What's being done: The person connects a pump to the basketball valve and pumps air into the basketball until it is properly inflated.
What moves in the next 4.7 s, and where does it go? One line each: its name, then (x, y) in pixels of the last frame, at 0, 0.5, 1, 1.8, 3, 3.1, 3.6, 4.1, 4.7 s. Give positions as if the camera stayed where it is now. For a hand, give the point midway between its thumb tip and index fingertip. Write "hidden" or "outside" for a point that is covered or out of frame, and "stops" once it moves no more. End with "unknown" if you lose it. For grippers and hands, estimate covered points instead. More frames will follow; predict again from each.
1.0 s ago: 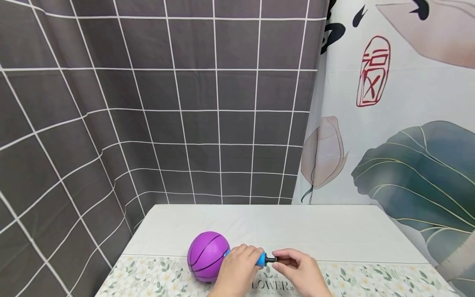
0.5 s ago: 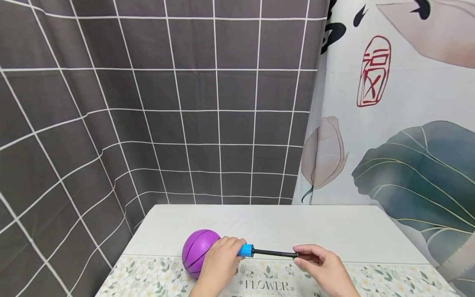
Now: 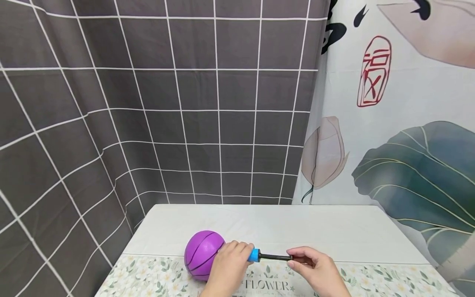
small purple basketball: (206, 255) (210, 256) (211, 257) (210, 255) (218, 258) stops
blue hand pump with black plunger: (242, 254) (251, 261) (252, 261) (256, 262) (258, 260) (259, 260) (259, 256) (259, 256) (262, 259)
left hand: (257, 256) (265, 265) (266, 265) (247, 258) (237, 256) stops
right hand: (290, 259) (278, 268) (280, 267) (284, 266) (278, 263) (275, 263) (269, 260) (254, 257) (260, 259)

